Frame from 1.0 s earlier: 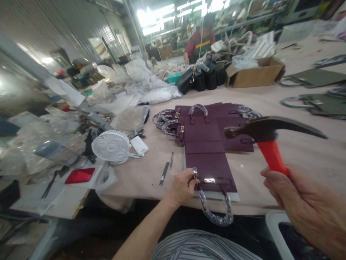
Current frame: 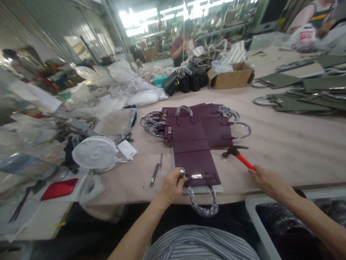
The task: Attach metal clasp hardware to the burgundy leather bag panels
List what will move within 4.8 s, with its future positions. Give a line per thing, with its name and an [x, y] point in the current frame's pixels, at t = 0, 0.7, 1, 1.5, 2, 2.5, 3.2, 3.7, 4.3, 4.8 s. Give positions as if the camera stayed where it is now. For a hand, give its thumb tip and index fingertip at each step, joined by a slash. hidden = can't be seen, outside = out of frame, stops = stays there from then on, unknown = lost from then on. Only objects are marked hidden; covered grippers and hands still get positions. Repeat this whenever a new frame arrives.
claw hammer with orange and black handle: [246, 162] [252, 171] stops
two-pronged steel punch: [183, 173] [174, 175] [190, 163] [194, 168] [198, 167] [200, 167] [201, 169] [200, 165] [201, 167] [205, 171]
left hand: [183, 178]/[186, 176] [181, 172]/[180, 171] [197, 163]/[195, 162] [200, 171]/[200, 168] [206, 170]/[203, 168] [208, 170]/[205, 168] [209, 172]/[208, 170] [208, 168]/[205, 167] [208, 170]/[207, 168] [211, 173]/[212, 171]
right hand: [248, 166]/[253, 174] [206, 182]/[205, 167] [218, 179]/[217, 169] [220, 181]/[216, 173] [222, 181]/[219, 174] [222, 182]/[220, 175] [224, 183]/[220, 178] [224, 190]/[214, 183] [224, 190]/[213, 182] [228, 196]/[212, 183]

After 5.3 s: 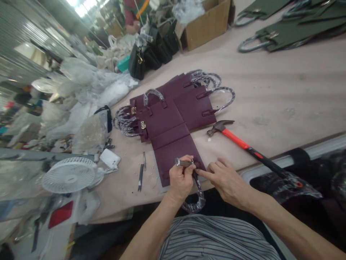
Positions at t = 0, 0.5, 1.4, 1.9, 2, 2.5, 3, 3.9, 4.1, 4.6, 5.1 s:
claw hammer with orange and black handle: [241, 144] [236, 140] [266, 117] [249, 156] [234, 163] [225, 136] [233, 146] stops
two-pronged steel punch: [184, 163] [184, 161] [192, 158] [194, 160] [193, 163] [191, 158] [142, 154] [124, 176] stops
left hand: [192, 164]/[192, 162] [190, 163]/[192, 161] [195, 165]/[197, 162] [196, 165]/[198, 165] [196, 165]/[198, 166] [195, 166]/[198, 165] [146, 153]/[151, 155] [177, 175]/[176, 175] [175, 174]/[176, 176] [169, 180]/[174, 179] [162, 187]/[170, 186]
right hand: [216, 179]/[197, 172] [242, 152]/[237, 146] [253, 162]/[256, 167] [256, 201]/[272, 211] [251, 192]/[266, 200] [222, 155]/[219, 148] [201, 171]/[194, 164] [205, 165]/[199, 162] [199, 167]/[193, 164] [201, 167]/[192, 169] [201, 168]/[193, 174]

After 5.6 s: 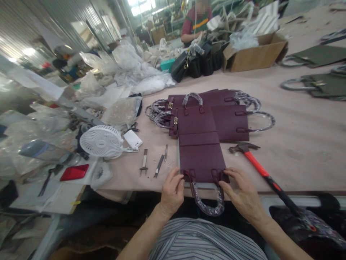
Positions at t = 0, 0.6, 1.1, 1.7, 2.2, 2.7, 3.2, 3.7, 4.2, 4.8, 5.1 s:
two-pronged steel punch: [144, 162] [144, 162] [144, 162] [144, 162] [144, 162] [148, 157] [213, 168] [240, 177] [269, 186] [268, 176] [253, 172]
left hand: [180, 180]/[184, 177] [177, 175]/[180, 173] [157, 162]/[155, 161] [168, 157]/[165, 159] [163, 149]/[161, 151] [148, 161]/[145, 161] [207, 174]/[207, 173] [215, 170]/[216, 172] [218, 168]/[216, 166] [217, 168]/[217, 166] [212, 166]/[215, 166]
right hand: [222, 180]/[224, 173] [222, 179]/[223, 174] [221, 180]/[223, 172] [231, 182]/[229, 178] [231, 180]/[230, 178] [229, 178]/[229, 177] [239, 189]/[234, 181] unknown

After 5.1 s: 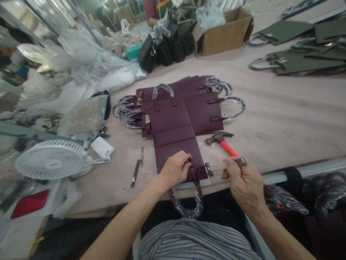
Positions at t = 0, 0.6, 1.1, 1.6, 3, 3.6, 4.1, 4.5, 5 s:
two-pronged steel punch: [224, 166] [226, 168] [229, 168] [221, 170] [196, 164] [185, 165] [192, 168] [192, 172] [194, 169]
left hand: [188, 163]/[192, 162] [202, 176]/[194, 172] [193, 172]/[194, 174] [192, 173]/[194, 176] [197, 173]/[196, 169] [188, 169]/[190, 165] [190, 170]/[191, 167] [191, 173]/[191, 171] [193, 171]/[193, 169]
right hand: [229, 160]/[224, 166] [233, 164]/[227, 165] [234, 165]/[227, 168] [227, 167]/[221, 168] [200, 164]/[200, 167] [208, 175]/[205, 167] [205, 176]/[203, 169] stops

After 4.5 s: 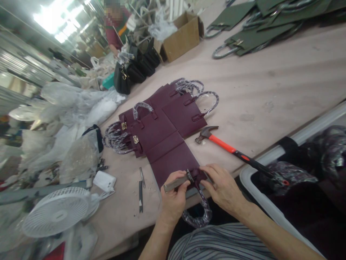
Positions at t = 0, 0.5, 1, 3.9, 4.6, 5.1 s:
two-pronged steel punch: [177, 183] [179, 180] [180, 177] [182, 173] [121, 198] [119, 198]
left hand: [186, 180]/[185, 178] [187, 177]/[187, 175] [189, 175]/[189, 174] [191, 162]/[190, 162] [123, 198]/[125, 201] [165, 195]/[171, 190]
right hand: [204, 178]/[199, 171] [203, 179]/[199, 171] [203, 179]/[198, 171] [204, 185]/[197, 172] [196, 174]/[190, 174] [198, 173]/[194, 180]

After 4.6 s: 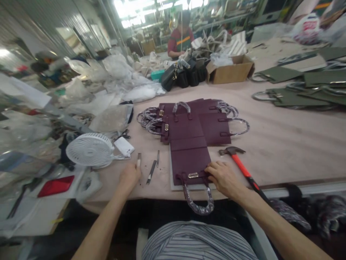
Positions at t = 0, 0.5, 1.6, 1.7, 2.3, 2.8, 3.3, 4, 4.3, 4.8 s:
claw hammer with orange and black handle: [244, 170] [244, 170] [244, 170] [244, 170] [244, 170] [244, 170] [244, 170] [244, 170] [241, 168] [242, 158]
flat dark steel chisel: [151, 172] [151, 172] [154, 167] [152, 166] [171, 164] [182, 172] [183, 173] [188, 173] [187, 172] [190, 168]
left hand: [139, 167]/[138, 170] [179, 179]/[185, 178] [151, 175]/[149, 175] [151, 174]/[148, 175] [177, 169]/[174, 166] [186, 174]/[187, 171] [186, 174]/[188, 172] [190, 175]/[192, 173] stops
right hand: [210, 175]/[205, 173] [212, 176]/[206, 180] [214, 175]/[204, 166] [214, 174]/[204, 165] [210, 176]/[202, 171] [209, 176]/[202, 171] [210, 176]/[202, 171] [223, 172]/[220, 165] [243, 174]/[244, 172] [234, 172]/[235, 178]

